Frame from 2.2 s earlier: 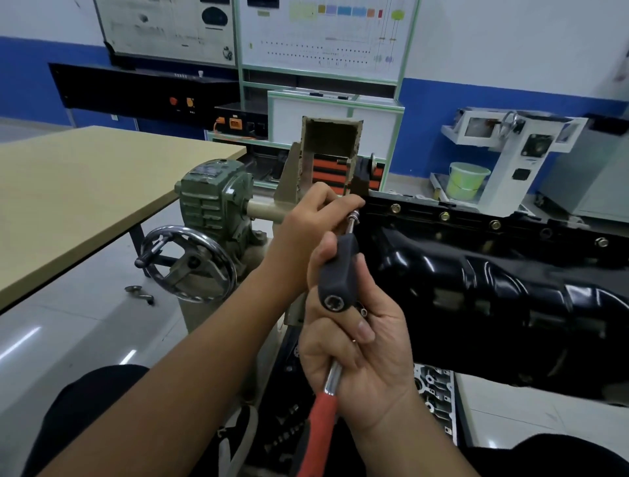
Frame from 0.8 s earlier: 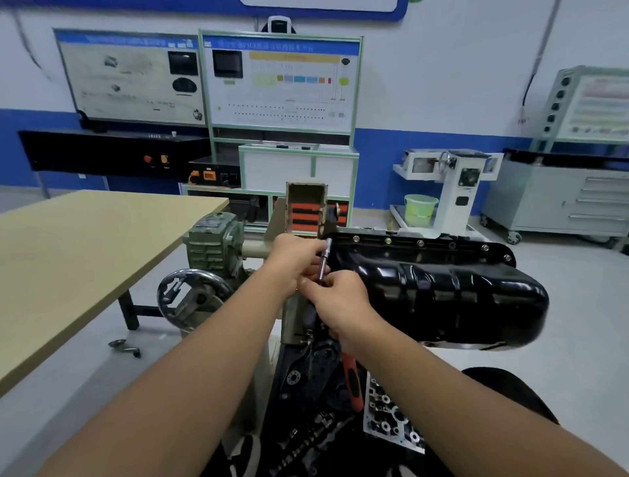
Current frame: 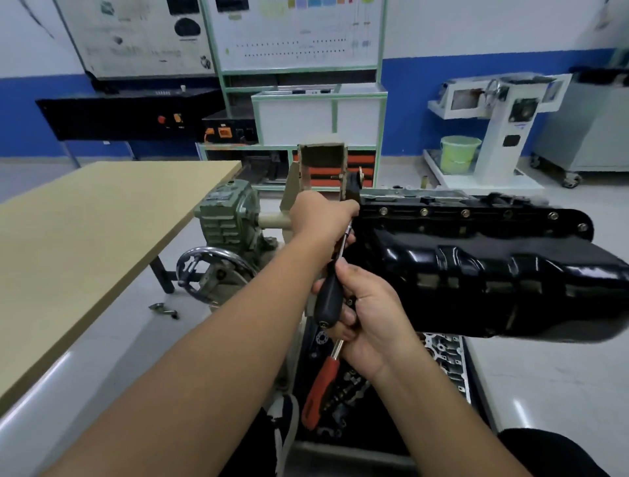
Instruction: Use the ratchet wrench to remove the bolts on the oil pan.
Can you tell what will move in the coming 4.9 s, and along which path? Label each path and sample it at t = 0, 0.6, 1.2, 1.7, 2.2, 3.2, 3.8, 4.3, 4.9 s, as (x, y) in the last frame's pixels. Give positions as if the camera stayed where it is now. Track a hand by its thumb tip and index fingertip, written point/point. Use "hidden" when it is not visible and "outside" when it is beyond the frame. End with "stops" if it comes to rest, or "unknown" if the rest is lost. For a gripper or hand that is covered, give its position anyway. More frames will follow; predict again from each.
black-handled socket driver: (333, 277) (328, 277) (326, 268) (334, 259) (346, 277) (350, 247) (349, 256) (359, 263) (357, 259)
red-handled ratchet wrench: (326, 374) (356, 368) (368, 356) (386, 347) (354, 374) (349, 357) (338, 371) (349, 380) (361, 376)
left hand: (354, 213)/(347, 222) (359, 211)/(350, 214) (361, 211)/(349, 213) (367, 212)/(353, 208) (361, 209)/(358, 216) (369, 212)/(359, 221) (372, 220)/(361, 223) (377, 232)/(359, 242) (373, 229)/(363, 250)
right hand: (335, 264)/(324, 270) (328, 263)/(332, 268) (327, 257)/(337, 264) (330, 256)/(342, 264) (347, 267)/(342, 282) (354, 231)/(346, 258) (343, 235)/(331, 268) (354, 248)/(347, 276) (356, 253)/(347, 278)

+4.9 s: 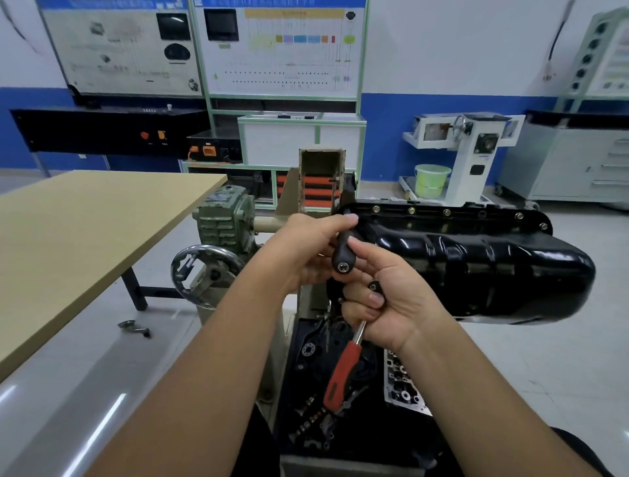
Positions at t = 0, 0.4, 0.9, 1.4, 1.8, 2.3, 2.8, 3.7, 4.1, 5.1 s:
black-handled socket driver: (345, 249) (344, 252) (335, 258) (341, 258) (340, 254) (340, 263) (332, 259) (342, 269) (338, 279) (426, 201)
red-handled ratchet wrench: (350, 354) (348, 364) (358, 363) (351, 358) (348, 363) (349, 361) (346, 352) (342, 361) (347, 376) (431, 300)
left hand: (359, 222)/(349, 244) (345, 236)/(360, 250) (349, 244)/(347, 257) (354, 238)/(347, 249) (340, 226)/(341, 226) (354, 211)/(343, 215) (357, 211)/(343, 218) (355, 203)/(339, 211) (349, 212)/(342, 217) (348, 204)/(341, 210)
right hand: (344, 240)/(336, 263) (348, 246)/(324, 266) (327, 241)/(319, 268) (321, 239)/(323, 261) (337, 242)/(330, 268) (324, 249)/(330, 269) (326, 253)/(335, 262) (337, 253)/(328, 268) (327, 275)/(334, 283) (409, 208)/(411, 220)

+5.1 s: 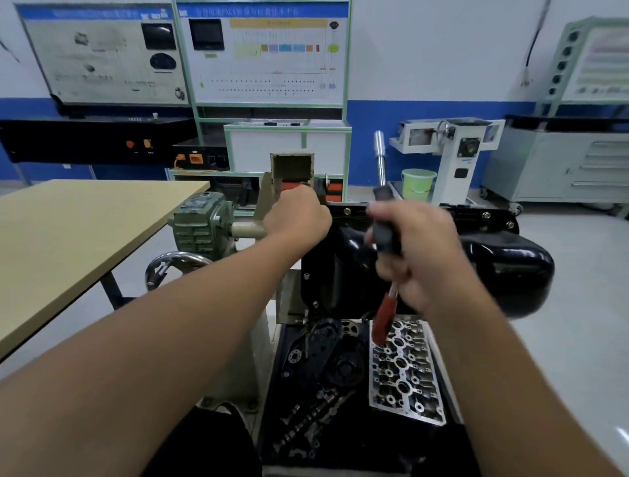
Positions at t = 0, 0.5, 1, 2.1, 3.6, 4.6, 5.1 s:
black-handled socket driver: (383, 202) (385, 178) (376, 184) (375, 187) (375, 187) (356, 187) (94, 248)
red-handled ratchet wrench: (390, 300) (398, 251) (398, 257) (398, 257) (397, 258) (382, 266) (144, 346)
small oil pan bolt: hidden hidden hidden hidden hidden (324, 198) (49, 230)
left hand: (318, 207)/(310, 214) (319, 212)/(317, 212) (315, 214)/(313, 215) (316, 218)/(320, 210) (321, 214)/(323, 217) (321, 198)/(321, 195) (67, 234)/(52, 230)
right hand: (368, 210)/(370, 221) (390, 173)/(363, 188) (377, 179)/(355, 198) (373, 179)/(354, 199) (371, 180)/(357, 198) (353, 182)/(334, 197) (82, 263)/(91, 263)

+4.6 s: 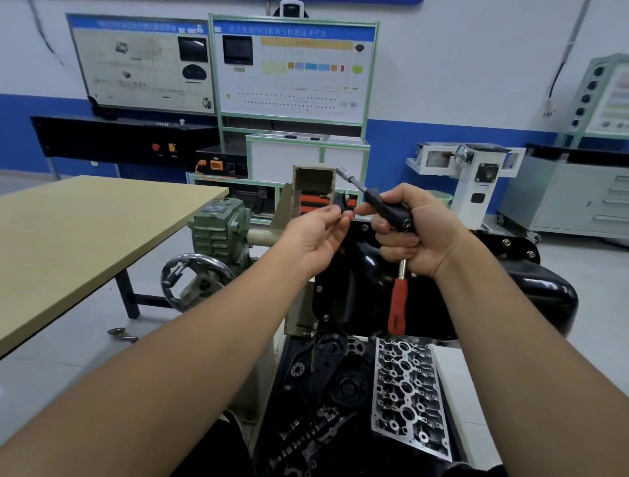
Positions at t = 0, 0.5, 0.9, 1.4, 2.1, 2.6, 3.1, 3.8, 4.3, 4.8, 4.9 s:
black-handled socket driver: (379, 205) (125, 244) outside (8, 303) (325, 229) (352, 261) (351, 258) (345, 255) (354, 254) (357, 259) (357, 257)
red-handled ratchet wrench: (400, 285) (161, 343) (6, 404) (23, 398) (324, 318) (391, 364) (383, 346) (376, 339) (370, 345) (351, 289) (354, 286)
small oil pan bolt: (345, 212) (85, 223) hidden hidden hidden hidden hidden hidden hidden hidden hidden
left hand: (342, 213)/(343, 209) (100, 228)/(88, 224) outside outside (305, 200)/(341, 223) (321, 233)/(360, 251) (329, 231)/(361, 254) (328, 231)/(361, 254) (345, 231)/(369, 253) (363, 254)/(365, 263) (364, 250)/(367, 259)
right hand: (377, 199)/(357, 212) (113, 257)/(120, 257) outside outside (348, 289)/(376, 260) (419, 293)/(415, 294) (407, 285)/(413, 276) (395, 277)/(396, 273) (383, 284)/(382, 288) (350, 282)/(357, 283) (354, 275)/(359, 276)

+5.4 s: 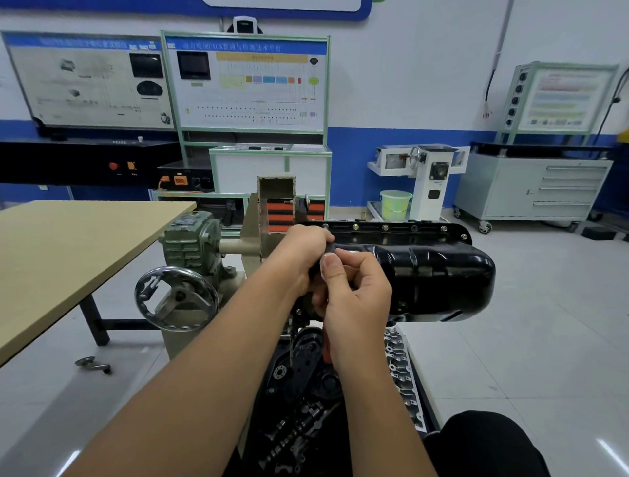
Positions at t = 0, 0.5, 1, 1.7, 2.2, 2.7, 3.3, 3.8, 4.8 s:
black-handled socket driver: (329, 247) (325, 238) (339, 246) (323, 236) (325, 241) (327, 239) (329, 242) (335, 250) (342, 256)
red-handled ratchet wrench: (327, 315) (325, 270) (356, 301) (364, 281) (370, 226) (388, 229) (331, 311) (345, 274) (374, 235)
left hand: (330, 241)/(334, 248) (330, 232)/(331, 240) (334, 213)/(341, 222) (334, 241)/(321, 271) (345, 270)/(351, 245) (344, 265)/(360, 240) (338, 263)/(348, 247) (335, 262)/(342, 245) (367, 262)/(341, 246)
right hand: (327, 255)/(327, 256) (320, 271)/(322, 259) (354, 291)/(360, 315) (337, 278)/(377, 303) (339, 221)/(377, 193) (353, 221)/(345, 223) (378, 255)/(387, 253) (344, 270)/(345, 282) (352, 210)/(348, 202)

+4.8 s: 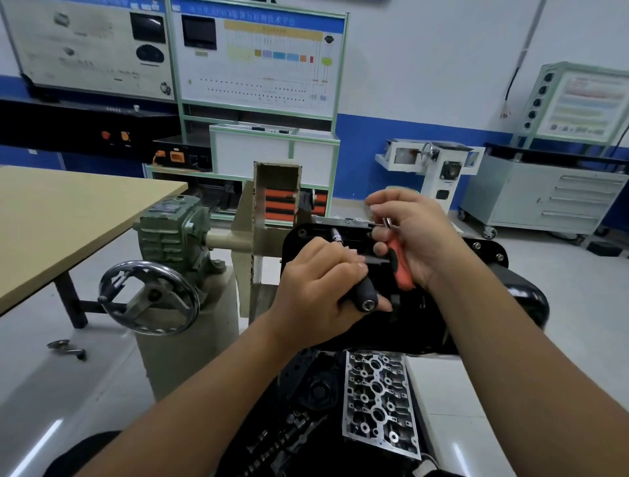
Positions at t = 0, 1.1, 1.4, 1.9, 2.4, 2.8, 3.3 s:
black-handled socket driver: (356, 279) (369, 248) (346, 264) (325, 250) (342, 269) (335, 279) (331, 275)
red-handled ratchet wrench: (396, 252) (403, 275) (399, 283) (397, 298) (391, 371) (333, 383) (332, 382)
left hand: (388, 291)/(357, 266) (388, 246)/(373, 227) (373, 262)/(356, 237) (337, 248)/(337, 230) (347, 289)/(331, 251) (313, 260)/(328, 253) (339, 295)/(335, 256)
right hand: (370, 216)/(367, 206) (361, 230)/(355, 230) (373, 220)/(370, 210) (371, 241)/(355, 241) (346, 251)/(323, 291) (331, 253)/(328, 288) (337, 255)/(335, 294)

